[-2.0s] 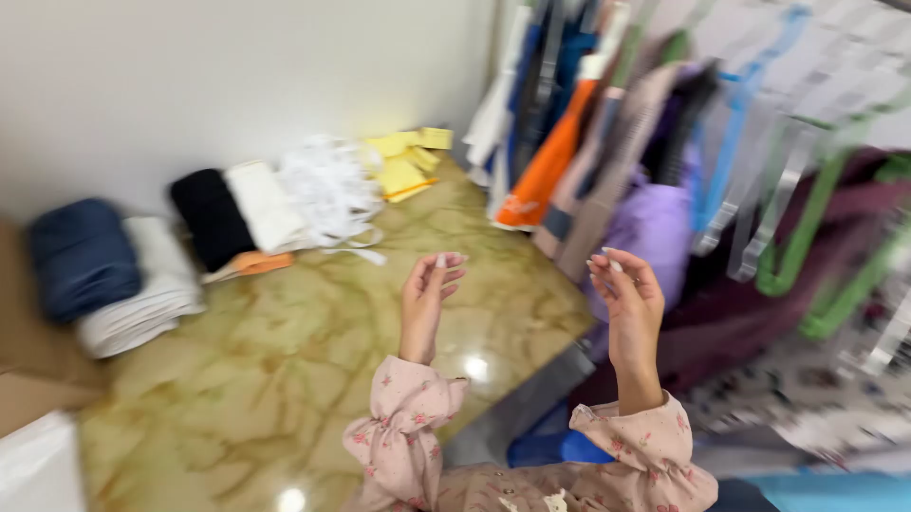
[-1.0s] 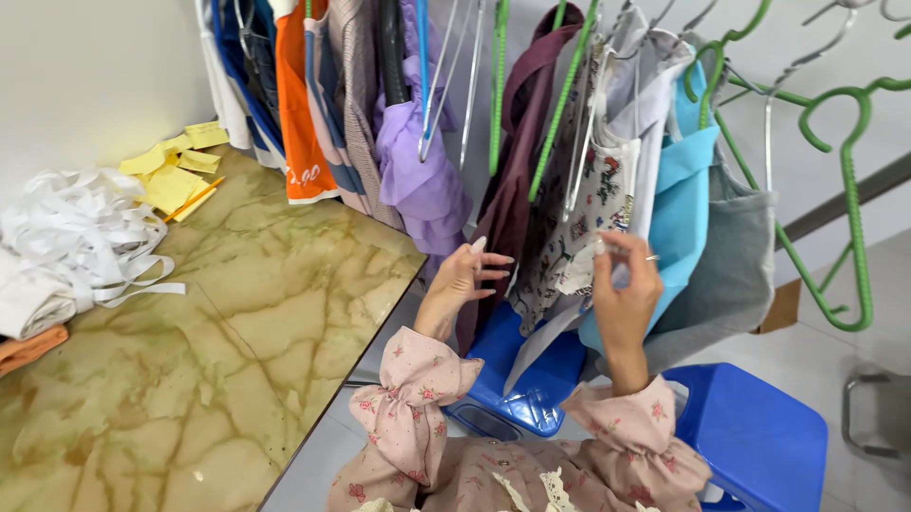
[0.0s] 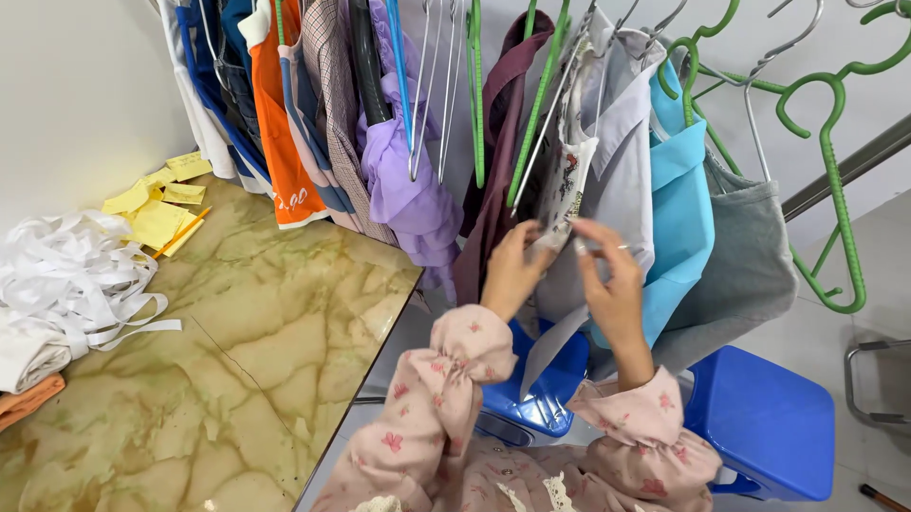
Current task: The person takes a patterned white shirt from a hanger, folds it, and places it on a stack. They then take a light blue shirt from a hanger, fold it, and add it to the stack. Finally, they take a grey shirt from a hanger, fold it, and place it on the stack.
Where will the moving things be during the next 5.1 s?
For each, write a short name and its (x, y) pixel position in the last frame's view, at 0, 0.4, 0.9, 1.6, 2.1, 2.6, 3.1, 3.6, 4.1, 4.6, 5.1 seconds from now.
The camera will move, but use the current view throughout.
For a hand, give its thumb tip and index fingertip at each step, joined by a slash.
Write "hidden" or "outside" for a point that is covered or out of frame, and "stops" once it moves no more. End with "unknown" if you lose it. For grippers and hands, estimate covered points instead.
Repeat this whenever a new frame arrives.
patterned white shirt: (564, 199) (560, 212) (518, 214) (521, 239) (534, 241) (531, 264) (536, 274) (523, 309) (504, 342) (378, 425) outside
left hand: (551, 247)/(539, 225) (548, 245)/(541, 237) (480, 225)/(483, 232) (504, 241)/(510, 239) (522, 252)/(535, 239) (557, 204)/(560, 169) (553, 217)/(544, 210) (521, 232)/(510, 237) (445, 304)/(440, 253) (314, 432)/(306, 419) outside
right hand: (580, 249)/(571, 222) (561, 247)/(560, 220) (575, 249)/(576, 221) (538, 240)/(540, 224) (538, 224)/(551, 224) (540, 261)/(546, 264) (536, 274)/(548, 277) (544, 269)/(545, 264) (478, 302)/(475, 284) (328, 442)/(309, 408) outside

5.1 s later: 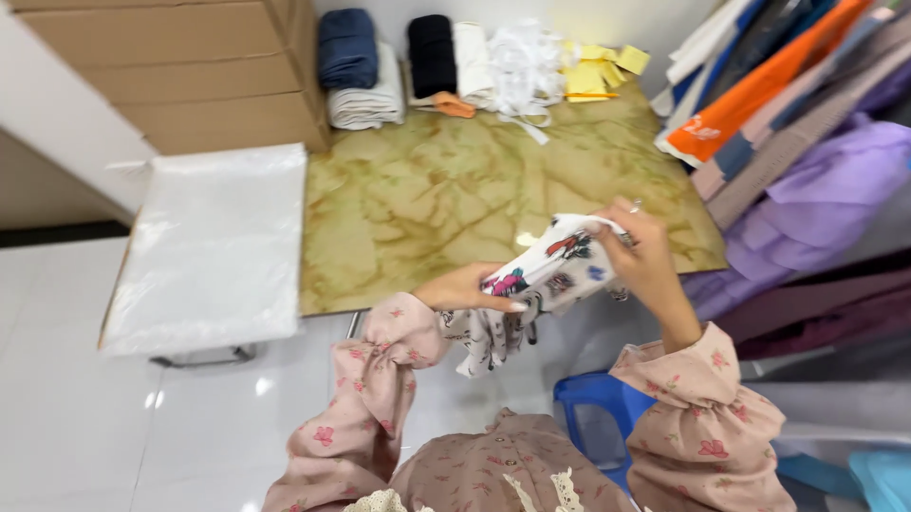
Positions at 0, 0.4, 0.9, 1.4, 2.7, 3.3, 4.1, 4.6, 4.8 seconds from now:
patterned white shirt: (538, 284) (466, 321) (440, 321) (445, 297) (414, 317) (470, 322) (449, 282) (466, 267) (456, 268)
left hand: (521, 308)/(522, 289) (383, 314)/(381, 293) (330, 292)/(326, 296) (443, 261)/(450, 259) (405, 279)/(396, 283) (419, 291)/(423, 284) (400, 272)/(402, 290) (470, 303)/(471, 276) (449, 294)/(455, 259)
right hand: (588, 223)/(582, 228) (555, 245)/(561, 238) (557, 281)/(546, 274) (447, 260)/(441, 263) (436, 287)/(443, 299) (493, 257)/(483, 273) (496, 238)/(497, 239) (515, 219)/(468, 209) (501, 223)/(452, 213)

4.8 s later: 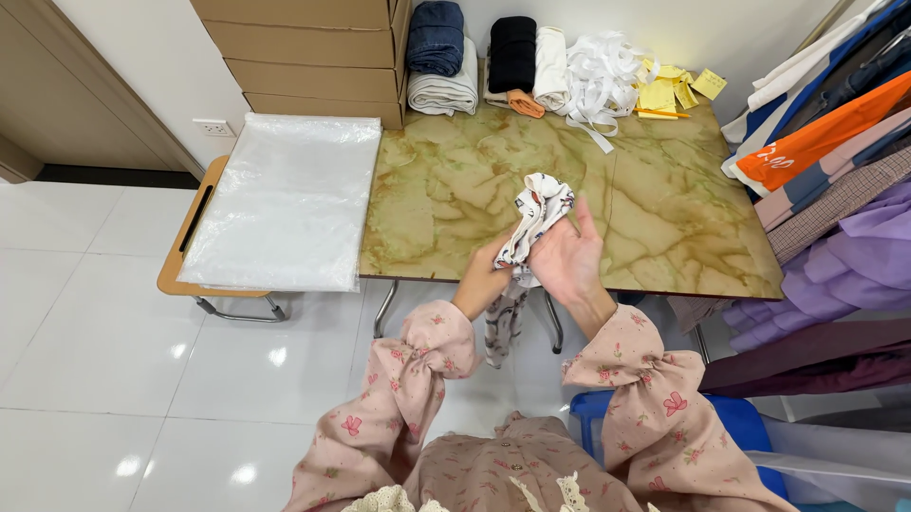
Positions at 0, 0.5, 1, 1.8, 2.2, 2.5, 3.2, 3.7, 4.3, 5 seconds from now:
patterned white shirt: (530, 235) (504, 266) (521, 252) (526, 246) (529, 255) (520, 246) (522, 251) (512, 257) (516, 254) (514, 241)
left hand: (518, 259)/(530, 226) (507, 224)/(510, 205) (516, 274)/(486, 190) (511, 257)/(498, 190) (472, 214)/(523, 198) (521, 247)/(511, 204) (510, 263)/(511, 196) (508, 228)/(506, 227) (521, 240)/(502, 194) (453, 199)/(519, 219)
right hand: (581, 196)/(534, 182) (517, 259)/(518, 241) (528, 218)/(526, 200) (541, 236)/(544, 218) (540, 248)/(545, 245) (549, 229)/(568, 157) (537, 228)/(541, 197) (532, 241)/(527, 233) (540, 251)/(545, 200) (533, 238)/(537, 224)

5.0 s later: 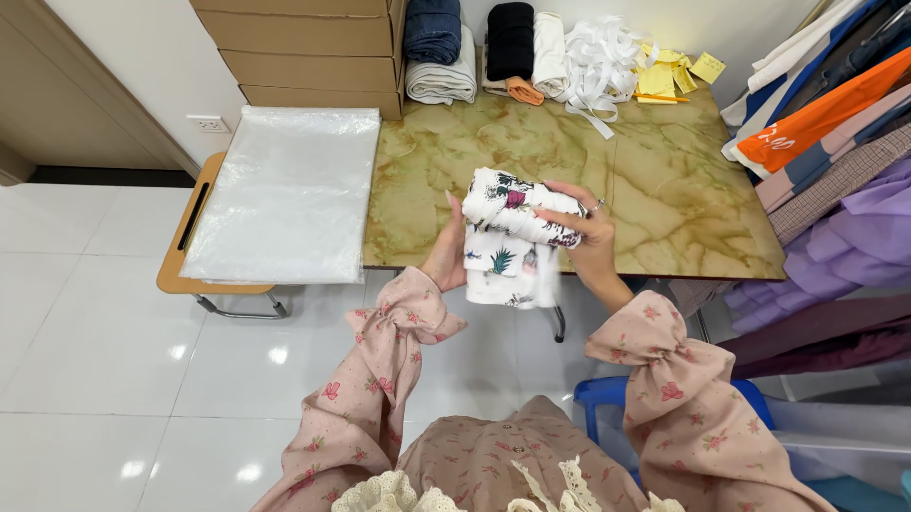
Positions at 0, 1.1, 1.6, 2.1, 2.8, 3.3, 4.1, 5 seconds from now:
patterned white shirt: (515, 230) (520, 126) (537, 79) (551, 26) (549, 27) (538, 28) stops
left hand: (453, 188)/(520, 208) (510, 77)/(531, 108) (533, 58)/(535, 79) (539, 7)/(538, 28) (538, 51)/(543, 31) (540, 38)/(540, 26) (539, 120)/(549, 124) (803, 280)/(780, 285)
right hand: (534, 226)/(538, 213) (520, 154)/(530, 113) (540, 79)/(558, 58) (549, 39)/(568, 23) (540, 58)/(544, 29) (592, 22)/(592, 13) (690, 162)/(692, 155) outside

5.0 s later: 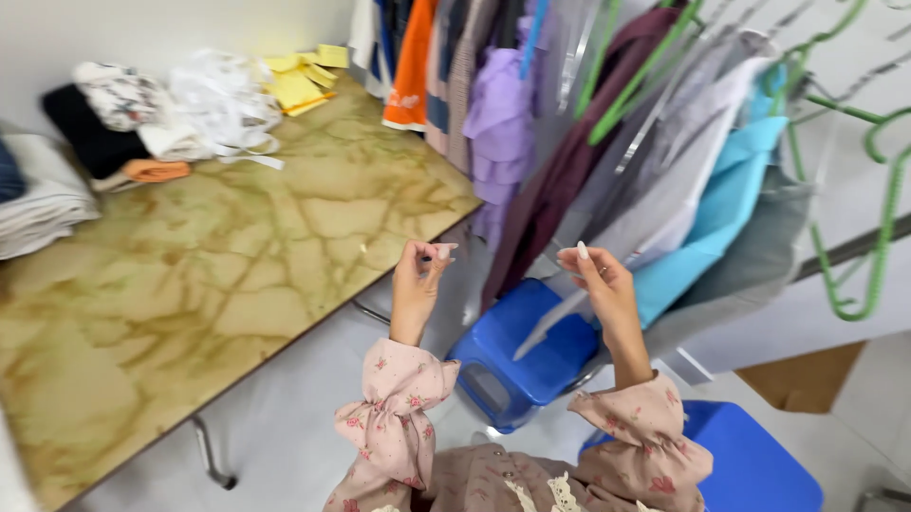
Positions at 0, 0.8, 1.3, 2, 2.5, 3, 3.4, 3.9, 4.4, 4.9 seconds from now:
light blue polo shirt: (719, 213) (719, 213) (709, 219) (723, 253) (695, 252) (644, 318) (654, 294) (508, 329) (372, 389) (305, 438)
left hand: (447, 245)/(441, 255) (664, 237)/(638, 203) (691, 253)/(710, 241) (770, 209)/(741, 186) (706, 236)/(711, 239) (650, 263)/(637, 271) (595, 248)/(591, 256) (481, 300)/(446, 287) (361, 359)/(331, 359) (307, 436)/(270, 385)
right hand: (579, 251)/(567, 254) (654, 259)/(663, 217) (710, 228)/(716, 251) (724, 293)/(763, 298) (689, 288)/(710, 301) (686, 292)/(711, 297) (667, 261)/(648, 254) (531, 244)/(527, 255) (364, 311)/(358, 317) (269, 357)/(255, 365)

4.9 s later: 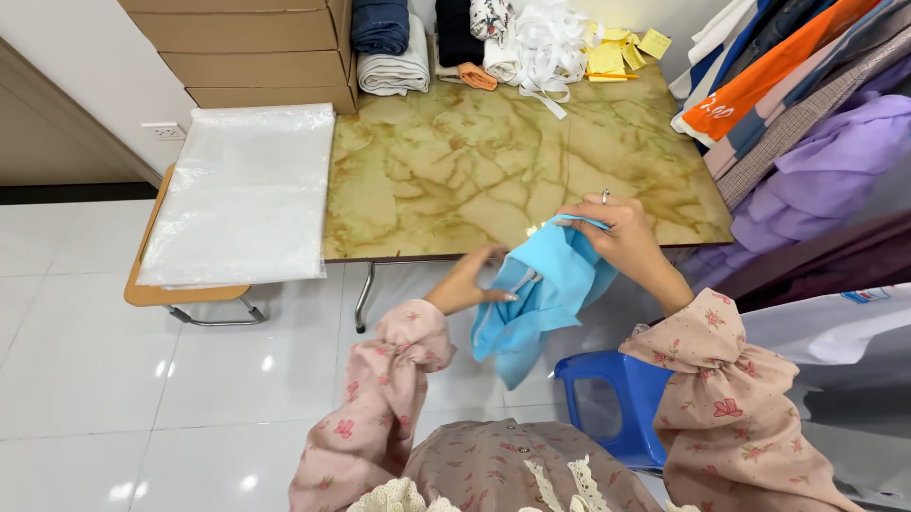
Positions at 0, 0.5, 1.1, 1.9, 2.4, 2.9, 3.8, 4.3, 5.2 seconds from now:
light blue polo shirt: (541, 292) (522, 290) (510, 284) (492, 296) (479, 312) (467, 301) (475, 285) (458, 298) (475, 303)
left hand: (517, 299)/(510, 248) (431, 250)/(431, 228) (426, 235)/(420, 229) (428, 281)/(423, 241) (413, 226)/(392, 249) (379, 207)/(376, 218) (429, 206)/(423, 209) (477, 232)/(479, 248) (478, 265)/(458, 207)
right hand: (563, 216)/(553, 215) (583, 240)/(577, 226) (593, 200)/(599, 223) (585, 214)/(584, 230) (552, 258)/(550, 265) (541, 279)/(535, 260) (520, 211)/(524, 209) (459, 258)/(463, 228) (495, 243)/(487, 228)

